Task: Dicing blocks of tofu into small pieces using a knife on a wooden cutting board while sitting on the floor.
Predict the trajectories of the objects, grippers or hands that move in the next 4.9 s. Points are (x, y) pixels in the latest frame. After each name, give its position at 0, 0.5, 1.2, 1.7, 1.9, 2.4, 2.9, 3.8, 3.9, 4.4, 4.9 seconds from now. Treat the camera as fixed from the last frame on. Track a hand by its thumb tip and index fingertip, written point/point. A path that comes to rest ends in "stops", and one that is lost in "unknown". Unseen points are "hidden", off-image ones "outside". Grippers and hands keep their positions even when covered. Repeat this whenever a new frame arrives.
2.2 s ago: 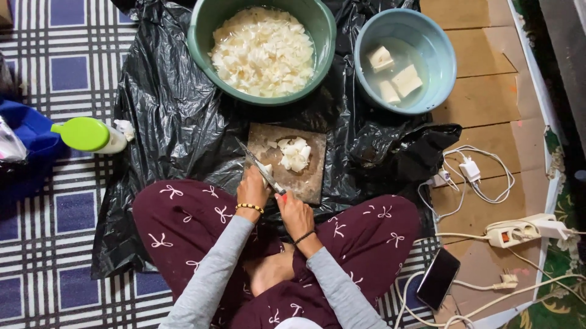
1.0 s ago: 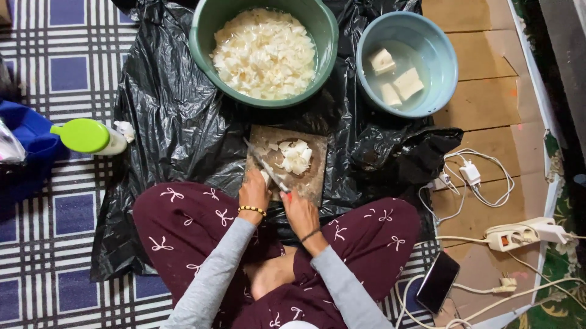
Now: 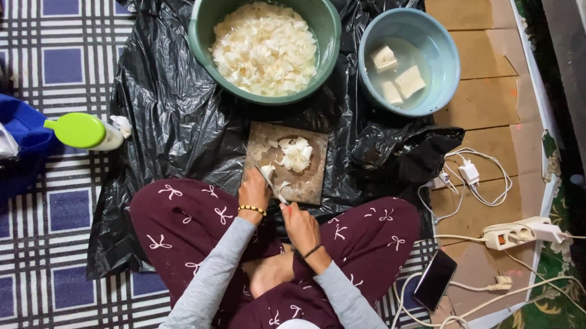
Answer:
kitchen knife with red handle: (272, 187) (268, 163) (271, 186) (271, 185) (270, 185) (259, 162) (267, 162) (269, 167) (269, 176) (265, 169) (266, 178)
right hand: (282, 206)/(291, 217) (276, 182)/(287, 189) (280, 200)/(290, 212) (281, 204)/(291, 211) (279, 205)/(290, 212) (269, 183)/(282, 189) (275, 180)/(289, 186) (280, 187)/(291, 194) (279, 197)/(291, 203) (276, 190)/(289, 196) (278, 199)/(290, 208)

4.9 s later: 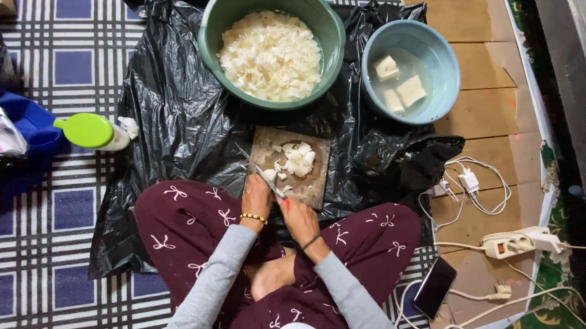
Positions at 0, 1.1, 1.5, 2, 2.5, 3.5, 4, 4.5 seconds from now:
kitchen knife with red handle: (267, 180) (266, 164) (271, 187) (269, 167) (268, 176) (265, 169) (267, 169) (273, 189)
right hand: (279, 201)/(290, 209) (277, 182)/(289, 190) (281, 205)/(291, 216) (280, 186)/(291, 195) (281, 198)/(293, 206) (277, 188)/(289, 195) (279, 190)/(290, 195) (286, 205)/(294, 216)

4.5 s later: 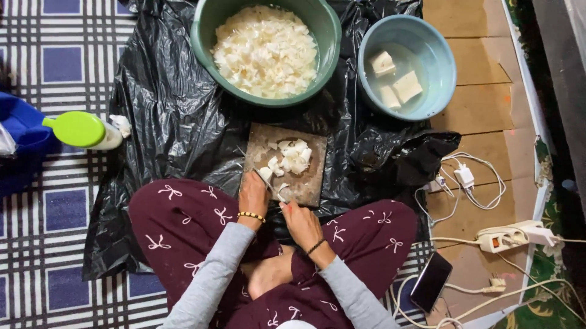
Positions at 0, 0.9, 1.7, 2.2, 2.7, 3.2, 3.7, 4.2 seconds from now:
kitchen knife with red handle: (269, 186) (261, 164) (257, 162) (261, 162) (266, 184) (277, 177) (281, 177) (292, 167)
right hand: (282, 203)/(291, 214) (275, 183)/(285, 191) (271, 182)/(281, 191) (275, 180)/(285, 190) (279, 204)/(290, 216) (293, 200)/(291, 216) (298, 192)/(295, 200) (312, 185)/(308, 191)

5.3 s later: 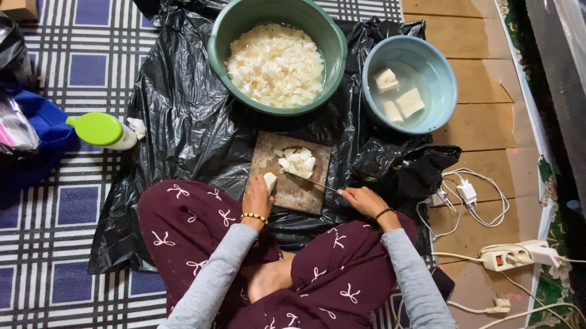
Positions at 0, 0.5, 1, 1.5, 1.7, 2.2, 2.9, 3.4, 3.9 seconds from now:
kitchen knife with red handle: (318, 184) (306, 179) (276, 193) (265, 173) (264, 171) (266, 167) (262, 173) (264, 172) (269, 173)
right hand: (341, 192)/(353, 204) (326, 189)/(336, 200) (290, 211)/(297, 217) (279, 193)/(289, 202) (278, 190)/(288, 200) (280, 186)/(290, 197) (277, 193)/(286, 204) (278, 193)/(287, 203) (281, 193)/(291, 202)

